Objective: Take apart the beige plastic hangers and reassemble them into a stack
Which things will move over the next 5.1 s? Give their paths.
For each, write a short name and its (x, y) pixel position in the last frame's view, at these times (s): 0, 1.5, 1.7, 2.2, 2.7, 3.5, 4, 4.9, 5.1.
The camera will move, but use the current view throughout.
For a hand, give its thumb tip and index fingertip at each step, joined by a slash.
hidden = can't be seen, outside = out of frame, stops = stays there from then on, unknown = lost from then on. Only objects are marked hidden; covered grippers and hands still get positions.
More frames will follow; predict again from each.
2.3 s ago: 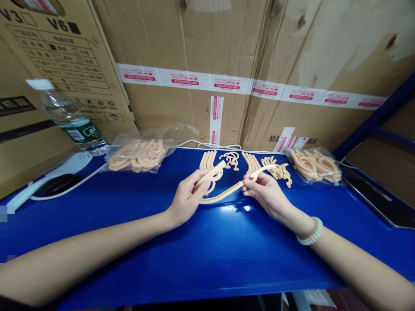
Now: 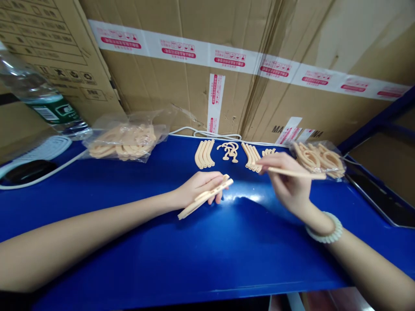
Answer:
beige curved hanger arm: (202, 200) (218, 184) (218, 182) (216, 183) (211, 178) (212, 178) (208, 170) (217, 171) (214, 170)
beige hanger hook: hidden (226, 189) (227, 188) (228, 187) (222, 180) (224, 181) (221, 176) (222, 181) (230, 182)
beige curved hanger arm: (209, 194) (230, 180) (233, 176) (250, 186) (243, 188) (245, 157) stops
small beige hanger clip: (222, 185) (224, 169) (223, 168) (220, 168) (215, 160) (217, 161) (212, 157) (229, 160) (225, 158)
left hand: (228, 177)/(225, 191) (230, 185)/(228, 185) (228, 182)/(228, 188) (228, 176)/(221, 194) (223, 166)/(214, 180) (225, 169)/(216, 182) (219, 169)/(216, 171) (222, 173)/(225, 172) (220, 169)/(224, 170)
right hand: (269, 166)/(257, 165) (231, 207)/(225, 208) (231, 204)/(227, 203) (233, 198)/(236, 205) (242, 187)/(239, 185) (245, 166)/(243, 166) (247, 170)/(244, 165) (232, 202)/(221, 196) (233, 202)/(222, 197)

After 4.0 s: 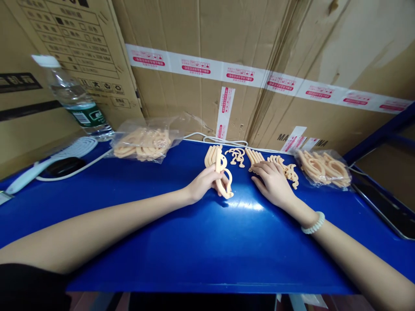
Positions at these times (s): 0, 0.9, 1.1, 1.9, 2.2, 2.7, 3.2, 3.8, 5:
beige curved hanger arm: (218, 173) (226, 174) (223, 174) (226, 177) (232, 186) (235, 193) (236, 193) (219, 184) (222, 186)
beige hanger hook: (230, 179) (230, 184) (238, 185) (228, 206) (225, 203) (223, 209) (222, 214) (222, 198) (249, 179)
small beige hanger clip: (222, 162) (237, 164) (234, 163) (252, 177) (251, 189) (249, 198) (250, 197) (292, 156) hidden
left hand: (228, 172)/(225, 174) (231, 176)/(233, 176) (229, 172)/(232, 173) (229, 177)/(232, 180) (232, 188)/(233, 185) (229, 193)/(222, 198) (239, 196)/(223, 200) (231, 174)/(227, 184) (233, 173)/(223, 169)
right hand: (253, 175)/(250, 170) (239, 203)/(229, 198) (241, 203)/(230, 199) (252, 181)/(250, 175) (247, 190)/(240, 195) (241, 197)/(245, 212) (246, 198)/(249, 209) (291, 159)/(286, 160) (241, 205)/(237, 199)

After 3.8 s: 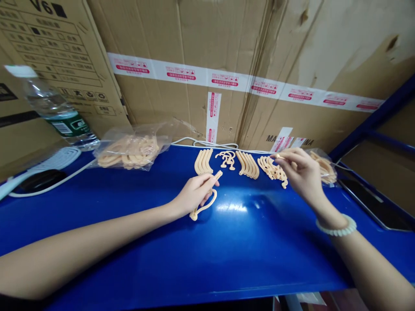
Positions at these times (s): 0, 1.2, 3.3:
beige curved hanger arm: (207, 187) (211, 190) (192, 159)
beige hanger hook: (209, 202) (236, 181) (231, 157)
left hand: (219, 177)/(217, 187) (220, 177)/(211, 172) unknown
right hand: (275, 159)/(272, 161) (229, 208)/(226, 202) (239, 188)/(230, 186)

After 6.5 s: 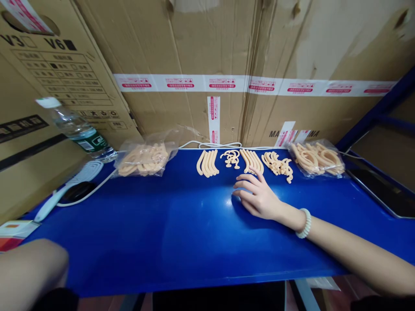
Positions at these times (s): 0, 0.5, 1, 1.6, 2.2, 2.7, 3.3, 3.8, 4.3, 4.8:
beige curved hanger arm: (198, 163) (198, 163) (198, 163) (198, 163) (198, 160) (198, 162) (191, 169) (189, 162) (217, 176) (215, 180)
beige hanger hook: (234, 159) (234, 159) (234, 159) (234, 159) (234, 159) (234, 159) (233, 156) (231, 155) (242, 164) (240, 171)
right hand: (241, 196)/(234, 196) (241, 196)/(233, 196) (241, 195)/(234, 194) (240, 195)/(234, 195) (240, 192)/(234, 195) (239, 193)/(233, 195) (235, 163)/(231, 163) (230, 156)/(229, 158) (242, 165)/(240, 165) (239, 181)/(240, 179)

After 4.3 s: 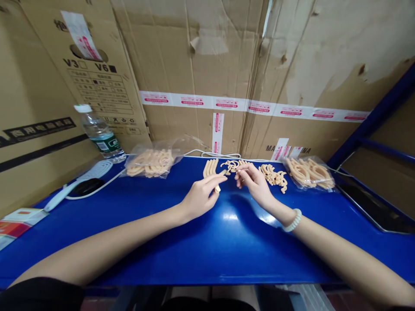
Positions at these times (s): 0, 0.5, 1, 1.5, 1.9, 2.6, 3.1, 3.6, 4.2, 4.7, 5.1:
beige curved hanger arm: (218, 178) (216, 180) (219, 178) (209, 179) (212, 183) (210, 188) (210, 188) (214, 178) (210, 176) stops
beige hanger hook: (240, 170) (238, 176) (243, 181) (240, 182) (238, 179) (237, 182) (238, 184) (234, 185) (228, 178) stops
left hand: (217, 187)/(229, 180) (219, 187)/(225, 187) (218, 187)/(218, 178) (220, 187)/(215, 187) (221, 190)/(217, 194) (222, 195)/(215, 199) (224, 197)/(216, 200) (226, 197)/(222, 191) (225, 192)/(219, 187) stops
right hand: (240, 170)/(238, 170) (236, 184)/(237, 183) (231, 191)/(234, 190) (231, 192)/(231, 191) (232, 187)/(232, 190) (229, 190)/(232, 193) (228, 193)/(232, 194) (225, 195)/(227, 196) (244, 179)/(237, 176) (246, 173)/(242, 173) (246, 175)/(243, 177)

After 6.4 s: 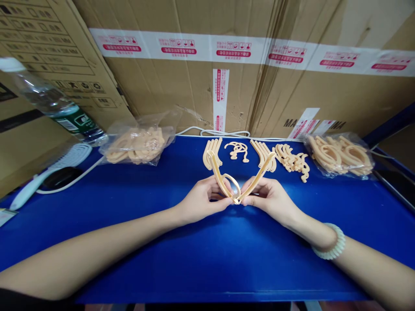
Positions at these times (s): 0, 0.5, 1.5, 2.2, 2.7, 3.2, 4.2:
beige curved hanger arm: (218, 177) (217, 172) (219, 188) (219, 173) stops
beige hanger hook: (233, 181) (246, 174) (239, 170) (237, 157) stops
beige curved hanger arm: (257, 177) (261, 177) (260, 191) (257, 174) (256, 171) (258, 171) (259, 175)
left hand: (235, 203)/(230, 193) (237, 198)/(227, 188) (205, 186)/(204, 184) (209, 172)/(207, 173) (208, 171)/(207, 171) (198, 161)/(205, 160) (202, 164)/(205, 161)
right hand: (239, 202)/(242, 194) (236, 198)/(240, 194) (278, 192)/(278, 194) (277, 174)/(276, 176) (275, 171)/(275, 173) (282, 171)/(278, 173) (285, 178)/(288, 186)

